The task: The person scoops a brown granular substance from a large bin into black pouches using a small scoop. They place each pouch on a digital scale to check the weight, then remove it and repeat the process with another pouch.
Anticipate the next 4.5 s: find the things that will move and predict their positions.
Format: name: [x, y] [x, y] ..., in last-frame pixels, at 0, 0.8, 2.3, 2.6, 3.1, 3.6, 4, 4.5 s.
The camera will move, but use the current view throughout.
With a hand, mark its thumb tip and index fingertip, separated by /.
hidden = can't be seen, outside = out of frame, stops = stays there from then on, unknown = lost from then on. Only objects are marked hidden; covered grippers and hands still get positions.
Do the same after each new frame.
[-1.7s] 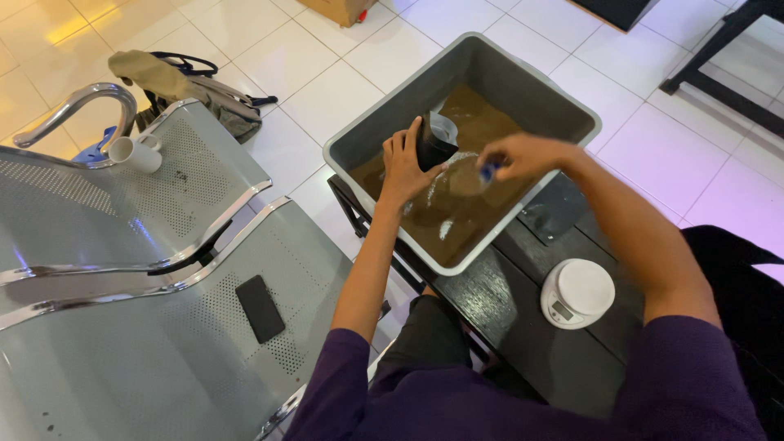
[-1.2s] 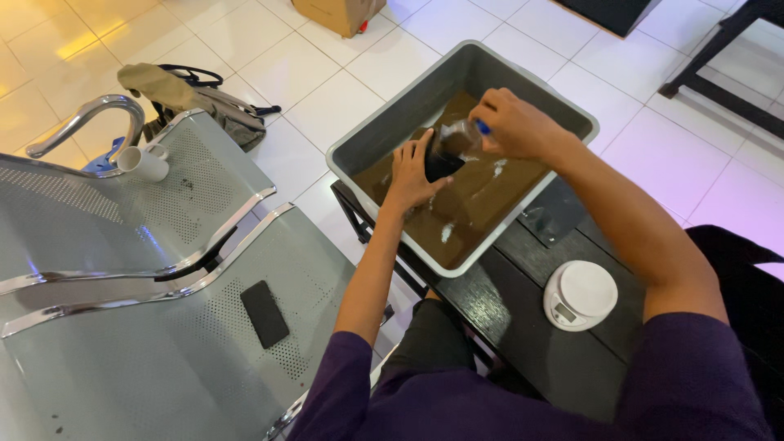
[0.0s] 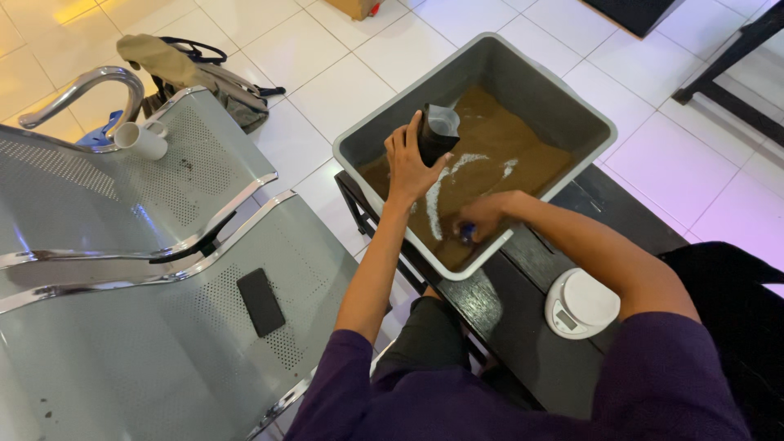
black stand-up pouch: [437, 135] [454, 147] [446, 139] [450, 139] [449, 143] [436, 131] stops
clear plastic scoop with blue cap: [459, 241] [484, 124] [471, 209] [504, 133] [466, 124] [470, 147] [465, 188] [459, 241]
left hand: [449, 157]/[418, 112] [459, 170]/[445, 121] [453, 165]/[431, 116] [455, 166]/[436, 118] [459, 169]/[439, 120] [448, 152]/[416, 110] [442, 144]/[407, 109] [445, 148]/[415, 111]
right hand: [472, 243]/[460, 235] [505, 132]/[500, 118] [497, 208]/[479, 199] [529, 140]/[517, 126] [492, 134]/[478, 114] [485, 161]/[480, 138] [445, 193]/[433, 178] [478, 244]/[462, 236]

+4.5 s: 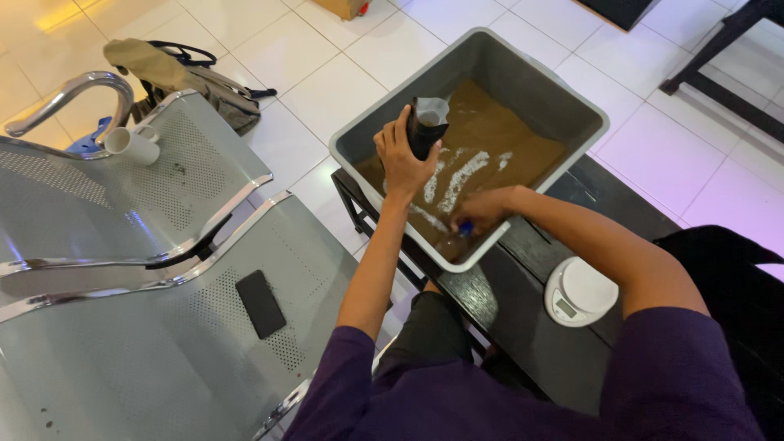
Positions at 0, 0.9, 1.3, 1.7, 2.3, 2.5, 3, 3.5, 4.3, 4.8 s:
black stand-up pouch: [426, 127] [445, 143] [441, 136] [434, 133] [562, 167] [620, 219] [615, 363] [619, 356] [598, 278] [598, 278]
clear plastic scoop with blue cap: [456, 238] [467, 118] [487, 100] [460, 228] stops
left hand: [439, 144]/[408, 108] [452, 166]/[436, 120] [452, 159]/[427, 115] [455, 152]/[418, 108] [563, 199]/[545, 137] [587, 219]/[597, 213] [608, 338]/[620, 339] [615, 341]/[619, 342] [531, 258]/[534, 246] [538, 265]/[546, 259]
right hand: [475, 240]/[458, 233] [498, 126]/[478, 108] [514, 112]/[494, 92] [480, 200]/[470, 193] [569, 196]/[571, 197] [645, 250]/[647, 250] [640, 381]/[647, 379] [637, 376]/[643, 375] [615, 327]/[631, 315] [607, 324]/[615, 314]

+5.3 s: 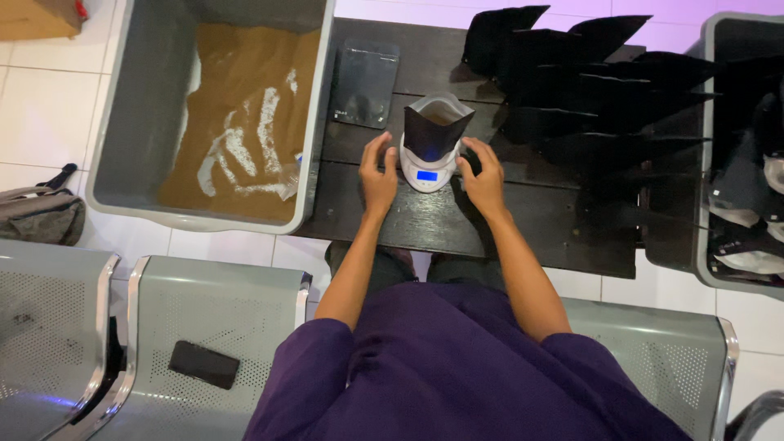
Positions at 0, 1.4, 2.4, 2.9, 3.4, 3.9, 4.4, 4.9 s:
black stand-up pouch: [435, 130] [312, 128] [377, 116] [440, 129] [437, 128] [437, 128] [427, 117] [320, 123]
left hand: [391, 148]/[388, 133] [314, 154]/[314, 149] [345, 131]/[340, 119] [408, 131]/[405, 115] [374, 139]/[375, 130] [386, 142]/[386, 128] [400, 123]/[404, 117] [320, 146]/[320, 134]
right hand: [458, 157]/[463, 140] [331, 155]/[334, 99] [409, 133]/[409, 128] [461, 139]/[464, 128] [462, 158]/[464, 142] [466, 156]/[468, 141] [457, 130]/[455, 130] [358, 150]/[348, 102]

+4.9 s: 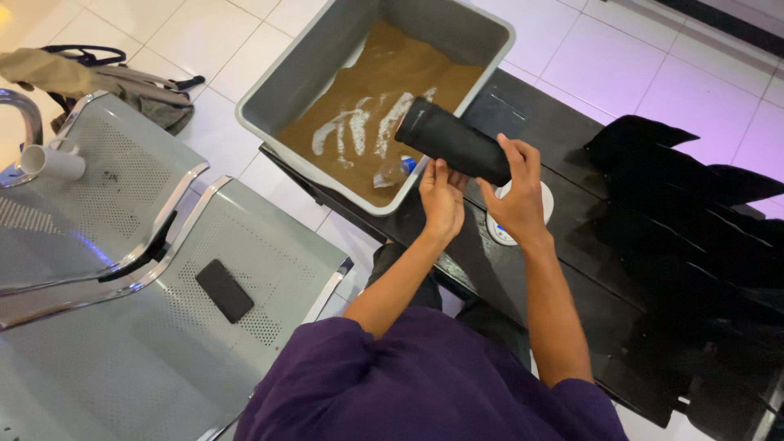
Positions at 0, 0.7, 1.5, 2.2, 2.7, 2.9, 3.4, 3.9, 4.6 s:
black stand-up pouch: [453, 141] [454, 141] [548, 188] [544, 188] [544, 188] [546, 191] [493, 140] [449, 133] [449, 134]
left hand: [441, 159]/[447, 150] [444, 161]/[449, 159] [523, 173]/[533, 170] [485, 183]/[492, 172] [489, 184]/[497, 174] [511, 181]/[519, 164] [467, 152]/[472, 155] [443, 151]/[451, 145] [444, 152]/[451, 140]
right hand: [479, 177]/[499, 135] [478, 177]/[492, 132] [563, 207]/[565, 203] [556, 227]/[561, 215] [558, 228]/[562, 218] [560, 221]/[567, 212] [504, 184]/[539, 146] [488, 162]/[476, 118] [491, 160]/[471, 117]

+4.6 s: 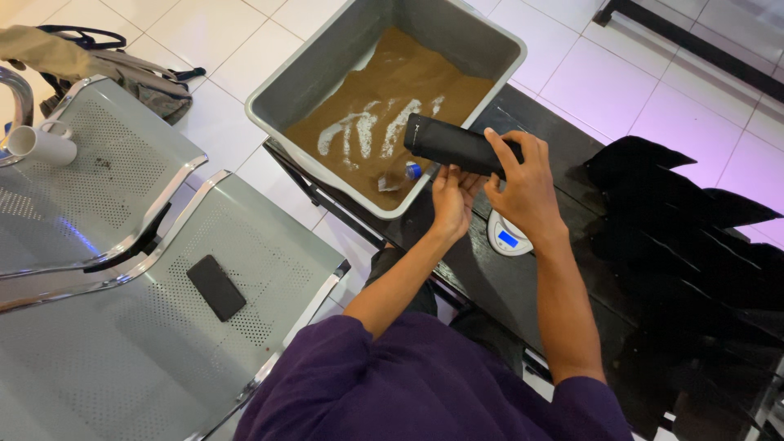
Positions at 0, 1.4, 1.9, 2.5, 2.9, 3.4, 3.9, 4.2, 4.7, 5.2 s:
black stand-up pouch: [459, 146] [542, 200] [542, 200] [547, 198] [543, 205] [553, 207] [558, 215] [557, 217] [560, 212] [605, 174]
left hand: [453, 163]/[460, 152] [482, 184]/[492, 180] [489, 193]/[499, 185] [529, 182]/[532, 180] [536, 178]/[535, 182] [556, 208]/[557, 192] [575, 205]/[576, 195] [569, 203]/[571, 197] [566, 200]/[579, 193] [593, 157]/[602, 155]
right hand: [503, 174]/[488, 131] [559, 238]/[562, 230] [561, 242]/[561, 234] [571, 206]/[573, 202] [574, 205]/[570, 218] [556, 205]/[571, 199] [568, 200]/[574, 199] [569, 201]/[576, 201] [581, 204]/[583, 197] [565, 227]/[605, 208]

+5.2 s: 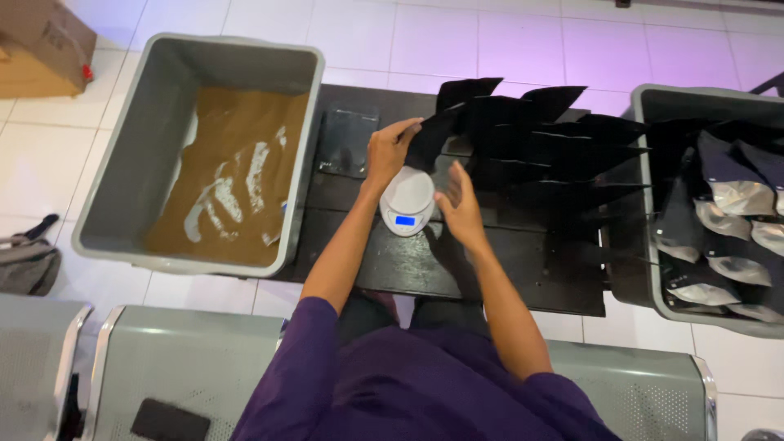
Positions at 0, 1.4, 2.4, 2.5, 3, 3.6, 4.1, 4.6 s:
black stand-up pouch: [347, 140] [340, 135] [325, 184] [315, 174] [319, 187] [326, 157] [355, 166] [371, 152]
left hand: [417, 127]/[423, 121] [340, 203]/[341, 194] [338, 188]/[336, 184] [348, 193]/[346, 191] [354, 196]/[350, 198] [362, 180]/[356, 194] [399, 199]/[392, 196] [343, 138]/[320, 113]
right hand: [434, 194]/[456, 160] [355, 151]/[357, 149] [333, 214]/[337, 182] [341, 210]/[340, 183] [359, 193]/[352, 188] [377, 175]/[370, 177] [418, 199]/[408, 176] [432, 203]/[419, 159]

